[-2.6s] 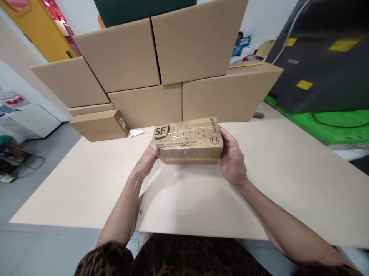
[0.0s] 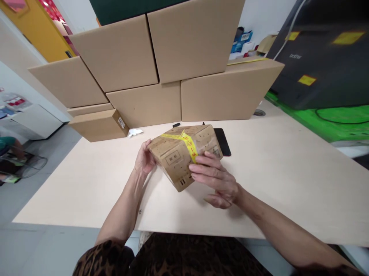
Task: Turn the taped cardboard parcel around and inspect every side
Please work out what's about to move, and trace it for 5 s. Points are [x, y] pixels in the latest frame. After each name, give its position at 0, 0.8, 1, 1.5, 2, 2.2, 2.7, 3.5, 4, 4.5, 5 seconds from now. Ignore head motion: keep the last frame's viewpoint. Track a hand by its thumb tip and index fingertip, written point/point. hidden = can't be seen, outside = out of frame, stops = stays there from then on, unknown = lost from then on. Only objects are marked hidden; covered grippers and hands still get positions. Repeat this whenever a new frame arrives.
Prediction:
cardboard parcel with yellow tape: [184, 153] [191, 158] [191, 156] [187, 144] [193, 138] [189, 139] [184, 134] [184, 149] [190, 143] [192, 141] [183, 151]
left hand: [151, 138]/[159, 141] [156, 140]/[166, 138] [156, 143]/[162, 134] [177, 157]/[183, 142] [172, 160]/[171, 137] [176, 157]/[176, 138] [161, 143]/[173, 140] [156, 145]/[173, 141] [167, 146]/[180, 141] [160, 148]/[172, 134] [148, 144]/[162, 141]
right hand: [200, 198]/[193, 176] [237, 137]/[224, 129] [223, 141]/[225, 127] [205, 145]/[200, 137] [219, 147]/[208, 135] [208, 155]/[205, 136] [213, 150]/[204, 138] [222, 147]/[209, 136] [214, 142]/[199, 137] [221, 143]/[206, 134] [222, 147]/[206, 147]

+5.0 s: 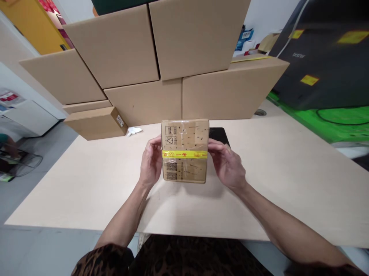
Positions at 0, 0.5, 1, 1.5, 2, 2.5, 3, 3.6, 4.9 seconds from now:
cardboard parcel with yellow tape: [185, 151] [188, 143] [189, 141] [186, 146] [193, 138] [190, 134] [189, 127] [190, 144] [196, 135]
left hand: [149, 143]/[163, 140] [169, 146]/[176, 138] [164, 145]/[175, 137] [164, 142]/[171, 137] [165, 152]/[170, 135] [154, 146]/[169, 137] [157, 150]/[173, 137] [157, 146]/[169, 140] [178, 151]/[172, 137]
right hand: [226, 147]/[209, 147] [213, 146]/[202, 138] [220, 143]/[208, 136] [220, 144]/[207, 138] [232, 144]/[215, 135] [231, 146]/[213, 139] [223, 150]/[207, 136] [226, 145]/[213, 139] [225, 134]/[220, 127]

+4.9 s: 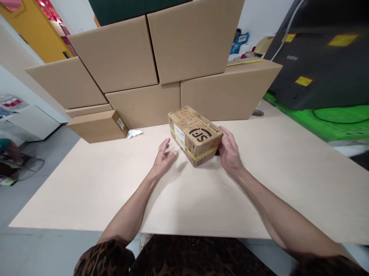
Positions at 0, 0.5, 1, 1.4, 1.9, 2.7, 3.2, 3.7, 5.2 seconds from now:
cardboard parcel with yellow tape: [195, 136] [198, 137] [198, 138] [197, 141] [193, 150] [196, 148] [195, 147] [201, 150] [197, 127]
left hand: [178, 152]/[172, 138] [195, 178]/[195, 151] [194, 178]/[188, 147] [194, 175]/[190, 147] [163, 147]/[154, 137] [179, 161]/[167, 140] unknown
right hand: [222, 135]/[218, 128] [225, 133]/[219, 133] [228, 136]/[224, 132] [228, 136]/[223, 133] [230, 129]/[222, 131] [217, 140]/[209, 134] [221, 143]/[213, 133] [232, 127]/[228, 129] [221, 134]/[213, 133]

